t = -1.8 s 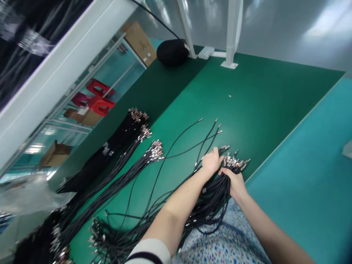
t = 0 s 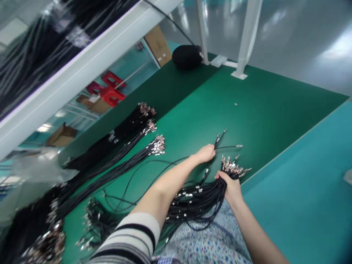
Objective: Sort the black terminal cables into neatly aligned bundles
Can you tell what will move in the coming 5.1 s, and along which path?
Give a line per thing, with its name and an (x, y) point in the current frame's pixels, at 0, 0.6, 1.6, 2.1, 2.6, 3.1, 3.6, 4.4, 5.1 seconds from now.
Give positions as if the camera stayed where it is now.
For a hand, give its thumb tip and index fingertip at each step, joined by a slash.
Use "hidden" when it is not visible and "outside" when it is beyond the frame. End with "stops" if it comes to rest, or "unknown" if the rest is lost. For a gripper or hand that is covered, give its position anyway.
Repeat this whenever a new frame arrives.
large bundle of black terminal cables: (190, 204) outside hidden hidden hidden hidden hidden hidden hidden
left hand: (213, 151)/(213, 153) (174, 243)/(155, 193) unknown
right hand: (218, 171)/(220, 173) (137, 197)/(146, 184) unknown

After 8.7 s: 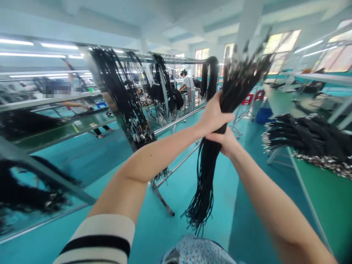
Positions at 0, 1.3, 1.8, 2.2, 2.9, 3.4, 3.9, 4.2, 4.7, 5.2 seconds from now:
large bundle of black terminal cables: (212, 147) outside outside outside (320, 250) stops
left hand: (233, 116)/(233, 100) (253, 235)/outside outside unknown

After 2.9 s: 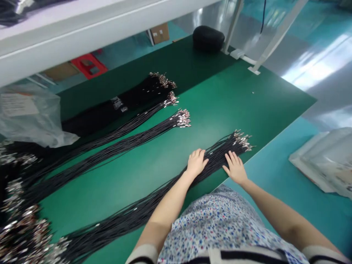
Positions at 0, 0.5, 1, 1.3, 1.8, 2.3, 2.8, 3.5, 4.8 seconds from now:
small bunch of black terminal cables: hidden hidden (219, 133) (220, 131) (223, 131) (221, 128) (226, 129) (215, 128) (213, 130)
left hand: (207, 159)/(205, 151) (220, 145)/(219, 146) (220, 136)/(217, 141) (220, 136)/(217, 141) (222, 135)/(218, 137) (228, 125)/(223, 128) (233, 128)/(230, 131) (219, 123)/(218, 128) (219, 125)/(217, 129)
right hand: (223, 163)/(223, 153) (237, 159)/(226, 153) (231, 137)/(227, 136) (227, 126)/(227, 127) (229, 122)/(227, 124) (231, 129)/(229, 129) (239, 126)/(235, 130) (239, 130)/(235, 134) (230, 127)/(228, 127)

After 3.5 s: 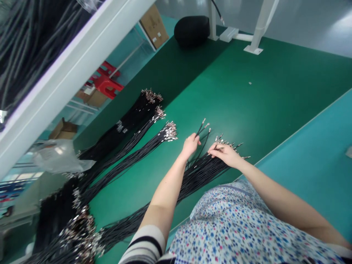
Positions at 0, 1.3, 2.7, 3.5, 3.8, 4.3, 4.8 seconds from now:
small bunch of black terminal cables: (195, 143) (197, 144) (198, 146) (198, 148) (194, 146) (189, 150) (191, 151)
left hand: (198, 137)/(200, 141) (202, 137)/(202, 141) (208, 149)/(202, 147) (205, 143)/(205, 145) (202, 141)/(202, 142) stops
right hand: (211, 149)/(211, 152) (214, 138)/(213, 138) (205, 143)/(206, 146) (210, 148)/(212, 151) (207, 145)/(208, 148) (211, 150)/(207, 148) (209, 151)/(211, 153)

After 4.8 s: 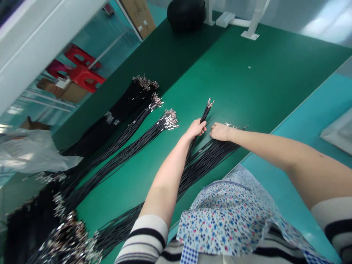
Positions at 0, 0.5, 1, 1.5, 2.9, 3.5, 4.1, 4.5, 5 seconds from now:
right hand: (214, 135)/(216, 137) (208, 125)/(208, 126) (219, 136)/(216, 136) (213, 130)/(212, 131) (210, 135)/(210, 137) (217, 126)/(215, 120) (218, 116)/(219, 119) (209, 117)/(213, 118) (210, 110)/(214, 114)

